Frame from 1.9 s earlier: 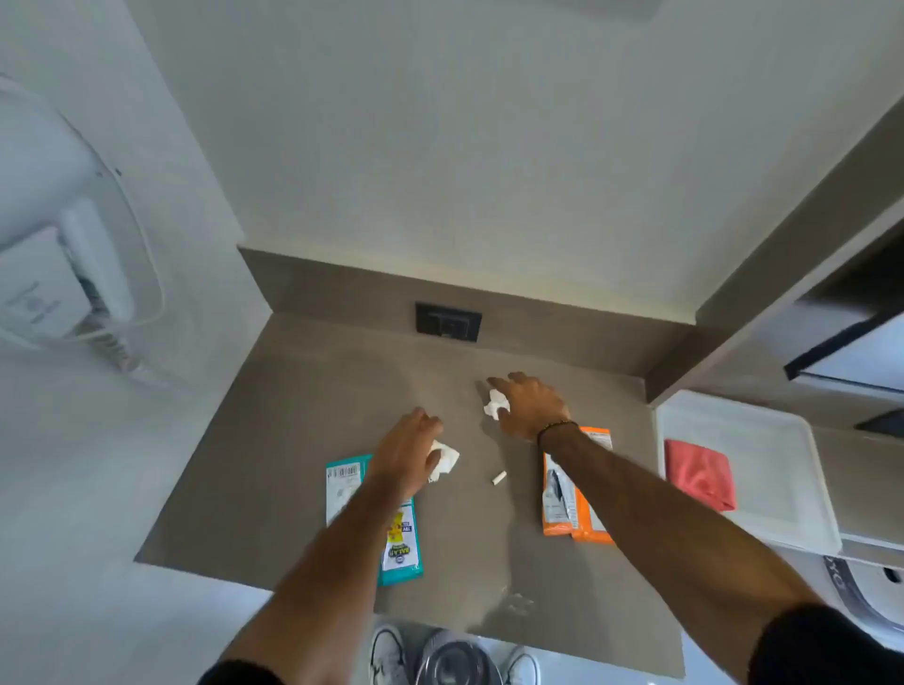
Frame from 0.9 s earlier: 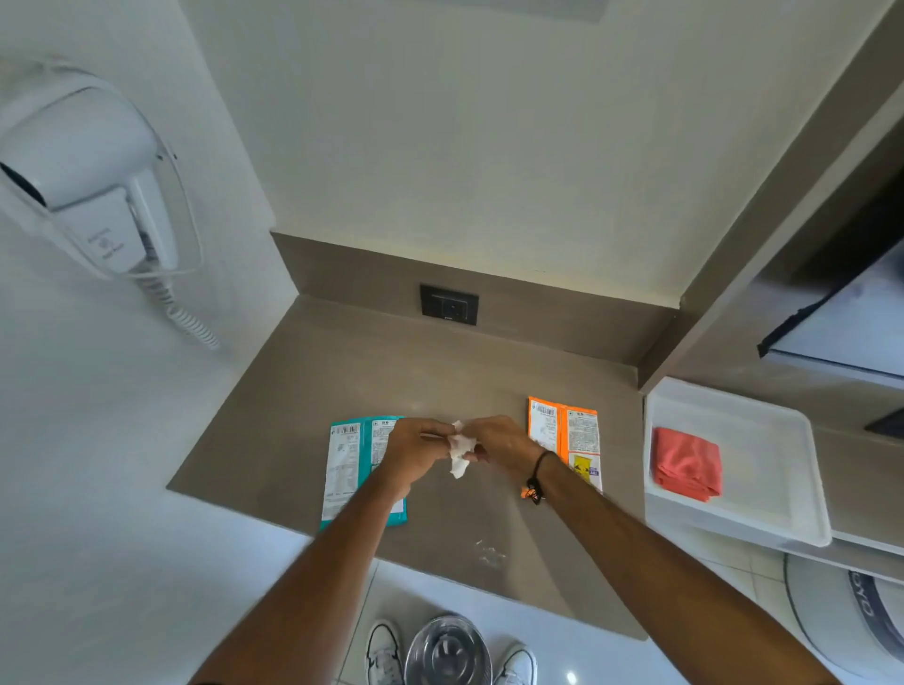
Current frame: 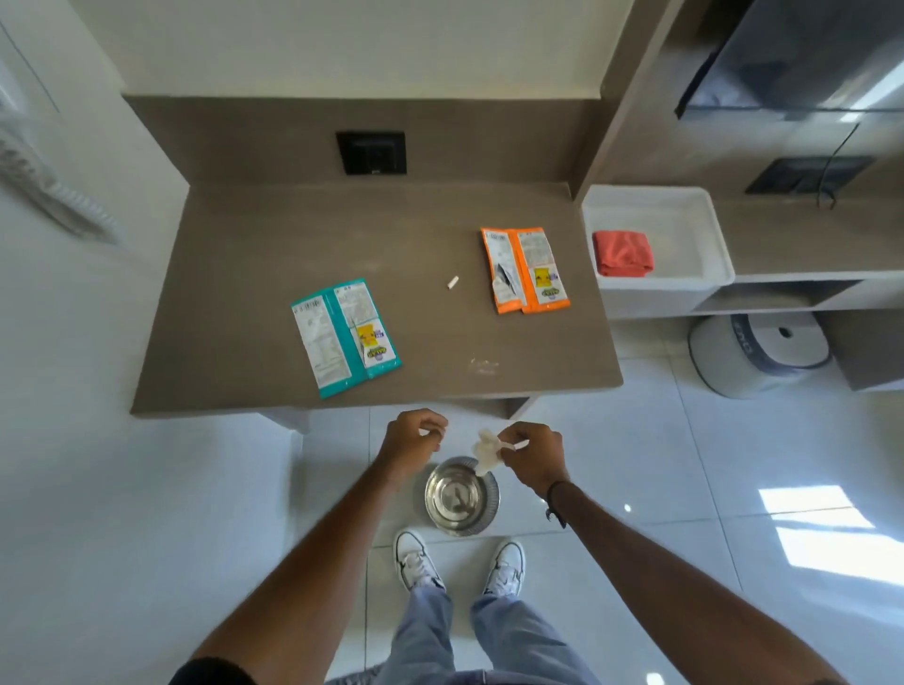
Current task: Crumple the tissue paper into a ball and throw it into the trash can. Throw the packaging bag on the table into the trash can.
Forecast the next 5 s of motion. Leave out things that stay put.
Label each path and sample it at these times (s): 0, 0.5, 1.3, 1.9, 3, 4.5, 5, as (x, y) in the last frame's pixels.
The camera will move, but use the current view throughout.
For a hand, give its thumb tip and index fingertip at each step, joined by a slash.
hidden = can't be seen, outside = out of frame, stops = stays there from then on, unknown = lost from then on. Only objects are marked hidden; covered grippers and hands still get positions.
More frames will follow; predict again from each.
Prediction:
crumpled white tissue: (486, 453) (489, 492) (388, 522) (388, 522) (378, 563) hidden hidden
left hand: (434, 438)/(444, 433) (415, 490)/(423, 484) (407, 468)/(417, 461) (352, 570)/(350, 564) (367, 572)/(367, 563) (320, 365)/(313, 366) (338, 321)/(339, 320)
right hand: (506, 458)/(502, 450) (516, 488)/(506, 472) (512, 460)/(500, 458) (410, 540)/(409, 535) (381, 558)/(378, 554) (391, 340)/(400, 330) (349, 313)/(345, 319)

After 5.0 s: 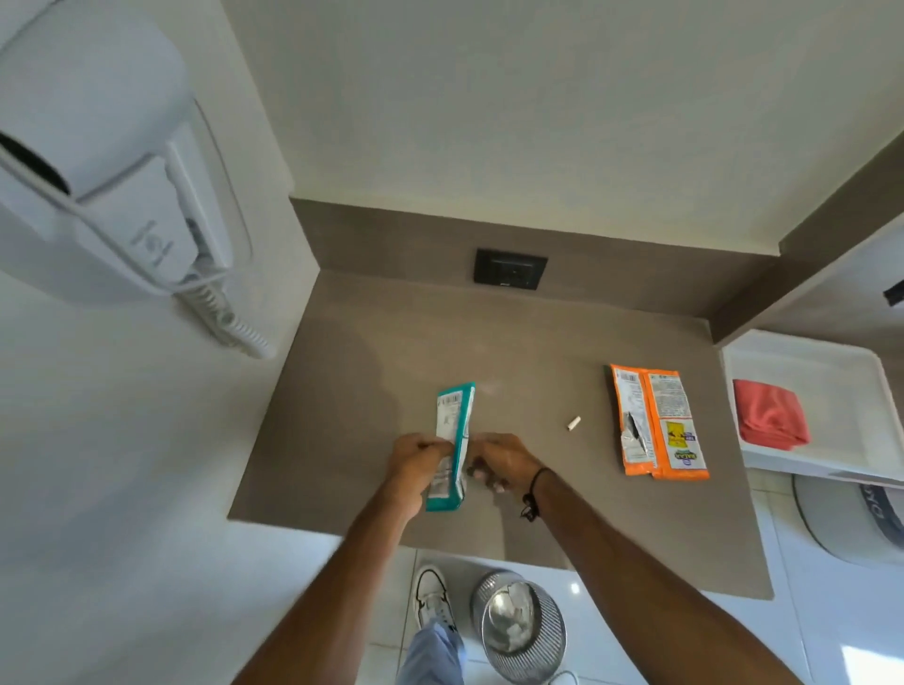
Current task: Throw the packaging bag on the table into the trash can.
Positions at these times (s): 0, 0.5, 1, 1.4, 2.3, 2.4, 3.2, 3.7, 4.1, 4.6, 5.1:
teal packaging bag: (452, 446) (533, 387) (643, 428) (635, 437) (688, 497) (674, 534) (546, 657) (526, 625) stops
orange packaging bag: (658, 422) (658, 422) (658, 422) (621, 382) (694, 481) (678, 517) (539, 655) (556, 628) stops
small white paper stub: (573, 422) (573, 422) (573, 422) (573, 422) (573, 422) (573, 422) (573, 422) (573, 422) (571, 425) (598, 550) hidden
left hand: (449, 450)/(449, 448) (540, 393)/(537, 386) (632, 426)/(642, 428) (632, 425)/(636, 428) (533, 479)/(514, 447) (522, 487)/(501, 449) (510, 488)/(487, 448) stops
right hand: (465, 448)/(458, 451) (562, 386)/(552, 383) (704, 412)/(707, 410) (663, 393)/(646, 361) (759, 498)/(752, 493) (746, 540)/(742, 535) (582, 656)/(577, 645) (610, 611)/(607, 605) (589, 441)/(572, 419) (601, 565)/(604, 561) (570, 659)/(571, 646)

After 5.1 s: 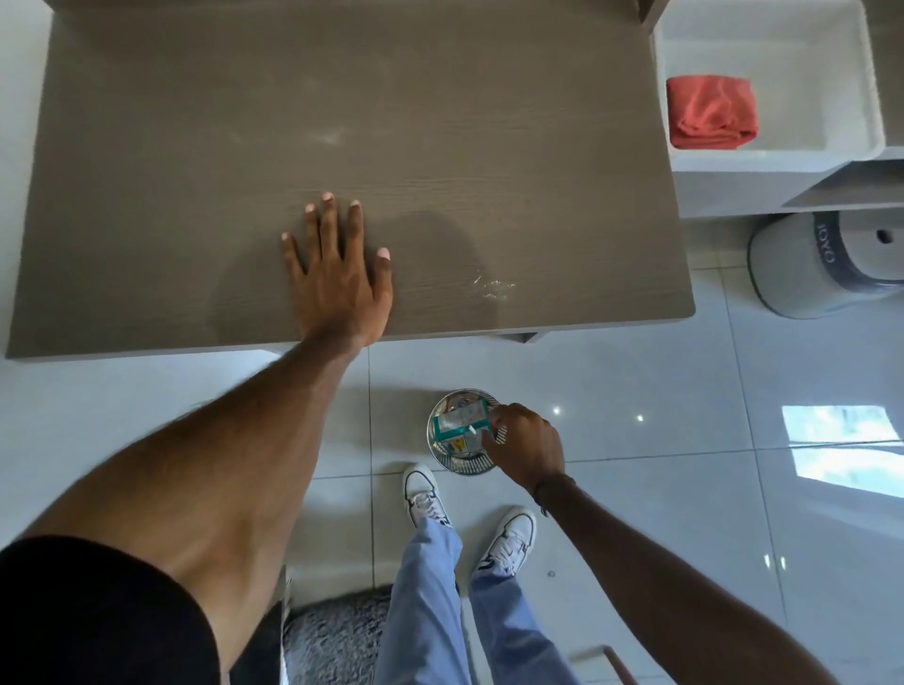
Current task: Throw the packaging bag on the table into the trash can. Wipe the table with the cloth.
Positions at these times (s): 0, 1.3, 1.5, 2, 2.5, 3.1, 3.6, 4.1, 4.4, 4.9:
teal packaging bag: (460, 428) (460, 428) (460, 428) (460, 428) (460, 428) (460, 428) (460, 428) (479, 451) (484, 464) (449, 442)
orange packaging bag: (484, 412) (484, 412) (484, 412) (484, 412) (484, 412) (484, 412) (484, 412) (511, 434) (518, 432) (485, 411)
red cloth: (712, 112) (712, 112) (715, 121) (690, 92) (591, 179) (595, 177) (595, 177) (595, 177) (595, 177) (581, 161)
round metal trash can: (465, 432) (465, 432) (465, 432) (465, 432) (465, 432) (465, 432) (467, 431) (486, 462) (492, 461) (465, 441)
left hand: (375, 251)/(345, 208) (715, 69)/(710, 27) (701, 112)/(710, 47) (697, 58)/(681, 26) (564, 161)/(553, 133) (461, 413)/(465, 402) (436, 449)/(427, 444) (445, 467)/(433, 462) (452, 469)/(441, 469) (419, 450)/(406, 447)
right hand: (486, 432)/(489, 421) (759, 82)/(782, 86) (712, 98)/(734, 110) (713, 41)/(686, 69) (630, 154)/(640, 155) (517, 414)/(520, 412) (502, 434)/(506, 435) (539, 453)/(537, 459) (565, 422)/(559, 410) (547, 201)/(579, 113)

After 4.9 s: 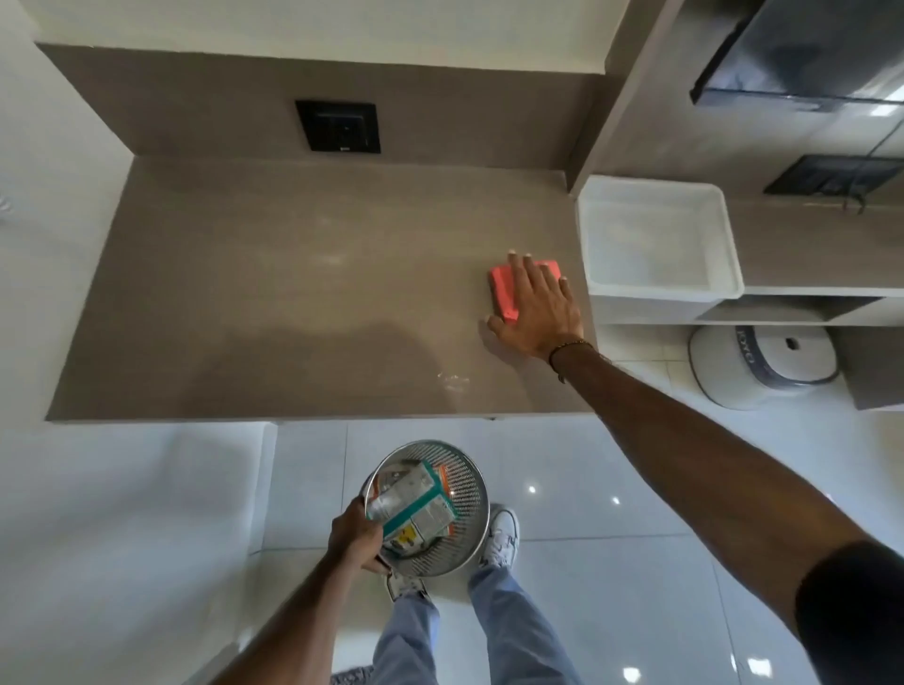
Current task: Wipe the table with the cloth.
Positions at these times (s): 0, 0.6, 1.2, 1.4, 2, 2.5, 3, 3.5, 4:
teal packaging bag: (411, 508) (396, 488) (397, 494) (400, 494) (422, 484) (434, 483) (433, 490) (433, 506) (433, 506)
orange packaging bag: (444, 482) (425, 456) (428, 460) (432, 460) (450, 451) (458, 463) (452, 477) (456, 493) (456, 493)
red cloth: (523, 287) (453, 371) (502, 357) (408, 406) (498, 357) stops
round metal trash can: (425, 508) (398, 486) (401, 487) (402, 488) (422, 480) (438, 487) (436, 500) (434, 509) (434, 509)
left hand: (384, 514)/(373, 512) (369, 501)/(359, 504) (368, 505)/(359, 504) (368, 504)/(360, 503) (387, 497)/(382, 495) (399, 497)/(396, 496) (411, 527)/(410, 513) (408, 514)/(414, 495) (450, 360)/(449, 368)
right hand: (493, 319)/(516, 260) (445, 396)/(424, 393) (484, 393)/(475, 365) (421, 417)/(412, 395) (522, 435)/(528, 444) (476, 495)/(472, 485) (471, 517)/(471, 505) (472, 512)/(466, 504) (522, 345)/(540, 348)

